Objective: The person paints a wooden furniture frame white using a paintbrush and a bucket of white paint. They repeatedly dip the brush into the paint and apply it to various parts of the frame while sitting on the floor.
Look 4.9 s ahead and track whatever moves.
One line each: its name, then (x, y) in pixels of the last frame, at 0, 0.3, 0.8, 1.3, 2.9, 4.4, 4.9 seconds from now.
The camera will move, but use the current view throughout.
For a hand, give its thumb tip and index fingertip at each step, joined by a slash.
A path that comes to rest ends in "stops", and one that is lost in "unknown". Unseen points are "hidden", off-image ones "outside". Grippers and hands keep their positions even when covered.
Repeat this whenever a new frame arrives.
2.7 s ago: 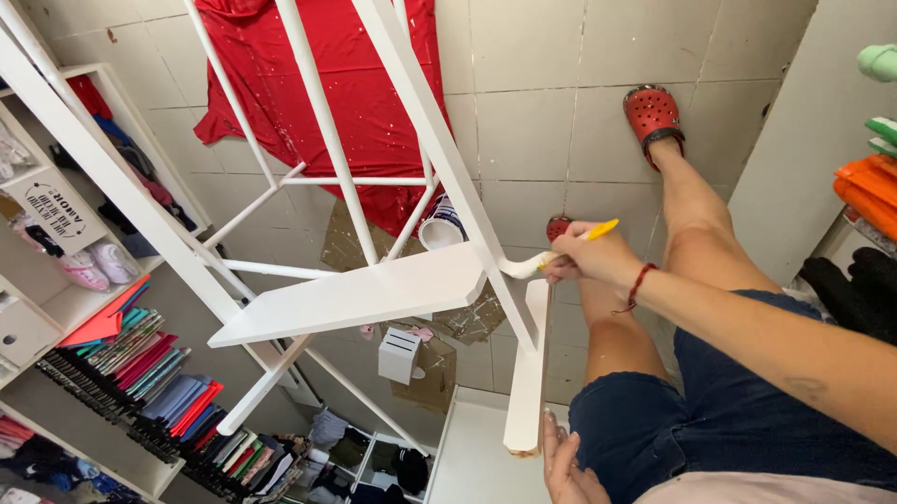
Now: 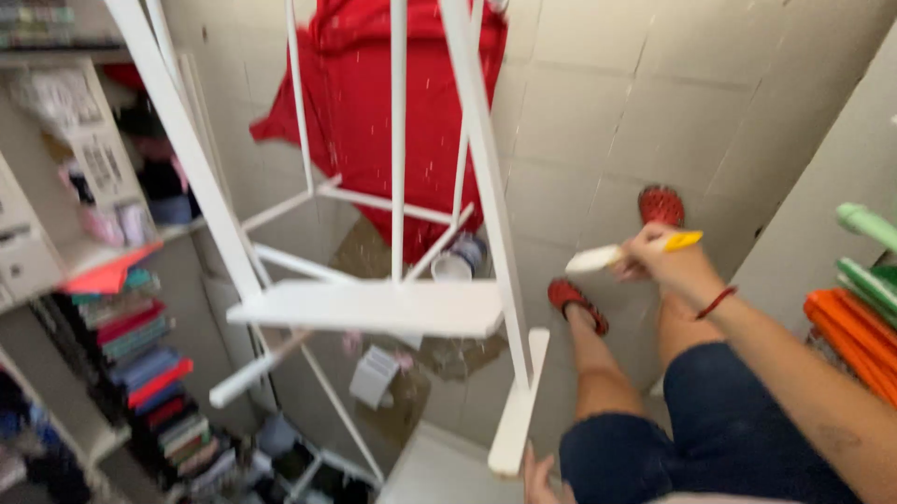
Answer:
yellow-handled paintbrush: (631, 252) (646, 308) (612, 376) (634, 369) (407, 479) (448, 274) (456, 268)
left hand: (572, 468)/(563, 455) (559, 474)/(525, 448) (545, 471)/(525, 449) (530, 468)/(525, 449) (465, 440)/(454, 421) (505, 366)/(508, 355) (517, 363)/(516, 353)
right hand: (619, 249)/(624, 257) (631, 300)/(648, 311) (600, 371)/(612, 377) (625, 365)/(636, 370) (392, 467)/(396, 461) (444, 272)/(448, 273) (454, 258)/(460, 269)

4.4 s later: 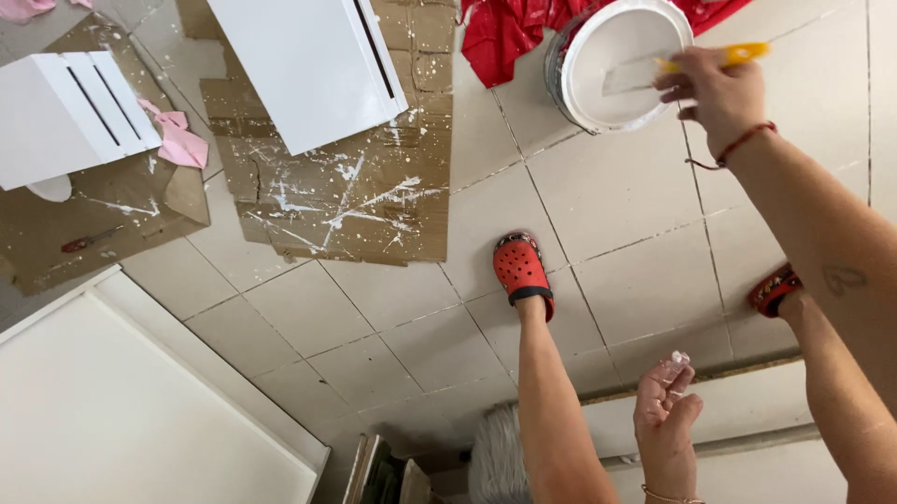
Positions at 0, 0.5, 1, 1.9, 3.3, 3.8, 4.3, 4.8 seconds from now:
yellow-handled paintbrush: (680, 64) (749, 71) outside hidden hidden hidden hidden hidden
left hand: (688, 396)/(676, 363) (713, 403)/(700, 371) outside/(720, 502) unknown
right hand: (691, 50)/(680, 65) (815, 40)/(761, 86) outside unknown

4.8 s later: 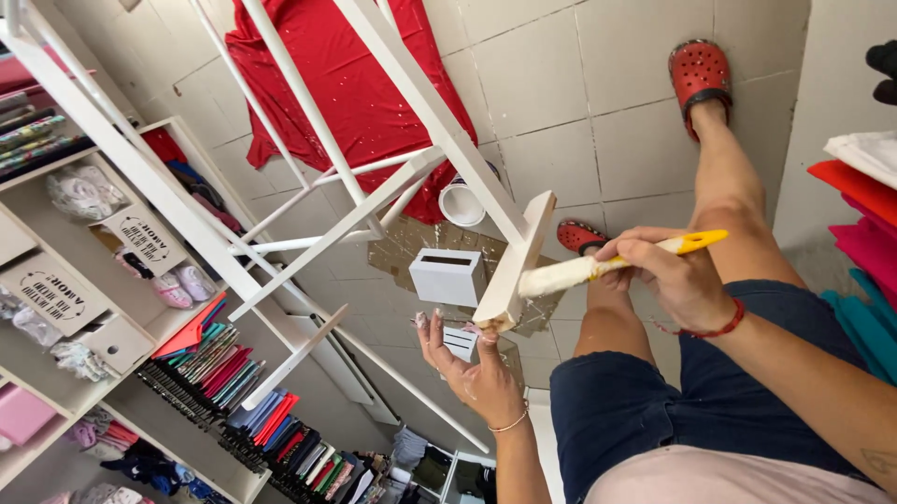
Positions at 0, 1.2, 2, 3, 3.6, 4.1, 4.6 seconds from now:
yellow-handled paintbrush: (619, 260) (610, 196) (592, 180) (595, 171) (593, 178) (595, 212) (614, 228)
left hand: (483, 327)/(436, 314) (485, 318)/(420, 309) (474, 319)/(424, 304) (474, 324)/(403, 319) (474, 329)/(404, 320) (469, 335)/(404, 325) (478, 340)/(418, 332)
right hand: (621, 246)/(598, 258) (613, 189)/(594, 195) (592, 173)/(578, 178) (601, 165)/(585, 169) (595, 176)/(577, 180) (595, 196)/(579, 206) (606, 206)/(591, 227)

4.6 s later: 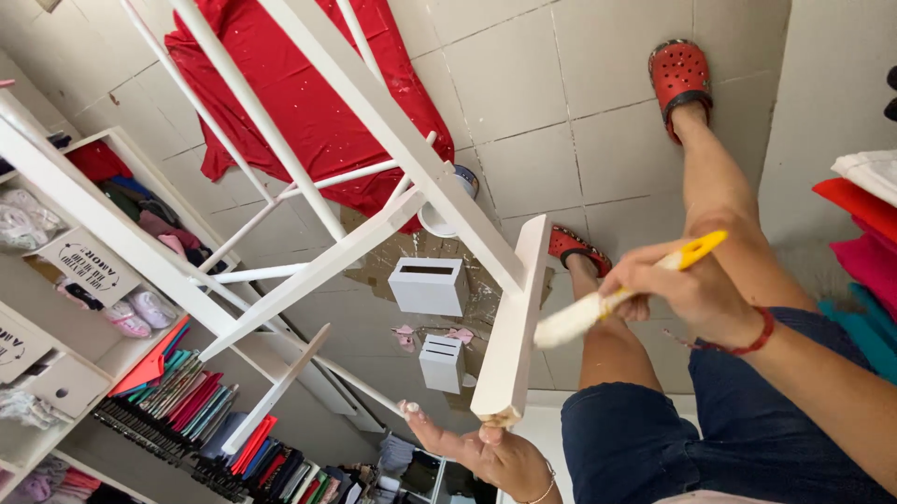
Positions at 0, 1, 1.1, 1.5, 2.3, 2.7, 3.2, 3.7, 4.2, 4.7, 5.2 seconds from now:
yellow-handled paintbrush: (628, 291) (630, 478) (622, 468) (607, 479) (610, 481) (615, 458) (593, 468) (591, 445) (578, 450) (590, 453) (617, 433)
left hand: (485, 438)/(412, 419) (476, 455)/(432, 381) (477, 455)/(441, 379) (484, 447)/(446, 378) (497, 443)/(454, 375) (498, 444)/(460, 376) (503, 414)/(451, 377) (585, 370)/(583, 339) (590, 347)/(585, 312) (582, 342)/(570, 311) (588, 351)/(586, 316)
right hand: (618, 267)/(601, 288) (624, 467)/(601, 453) (618, 458)/(594, 445) (613, 475)/(590, 469) (608, 474)/(589, 471) (601, 446)/(585, 439) (585, 460)/(564, 449) (599, 448)/(579, 431) (581, 451)/(564, 435) (592, 452)/(576, 437) (624, 437)/(603, 416)

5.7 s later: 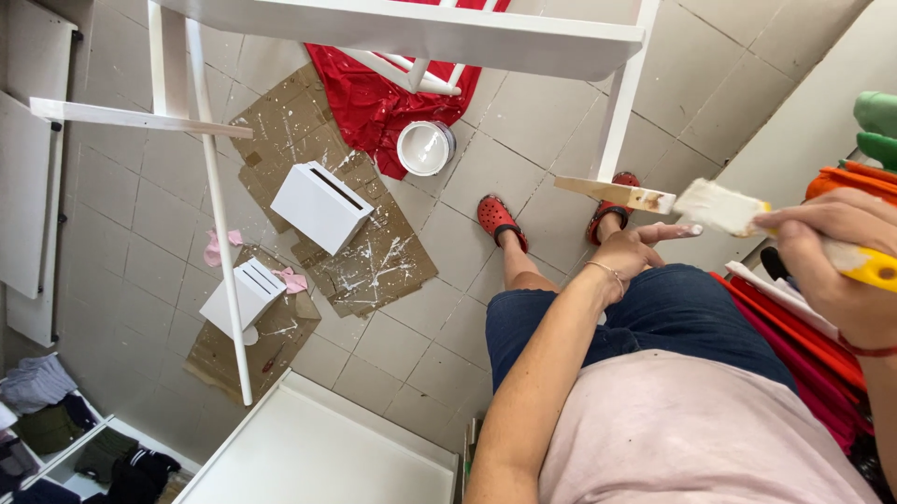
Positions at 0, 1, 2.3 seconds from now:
yellow-handled paintbrush: (785, 230) (783, 221) (739, 219)
left hand: (658, 267)/(676, 231) (664, 258)/(659, 210) (674, 257)/(658, 212)
right hand: (790, 212)/(759, 216) (772, 209)/(753, 216) (729, 201)/(711, 215)

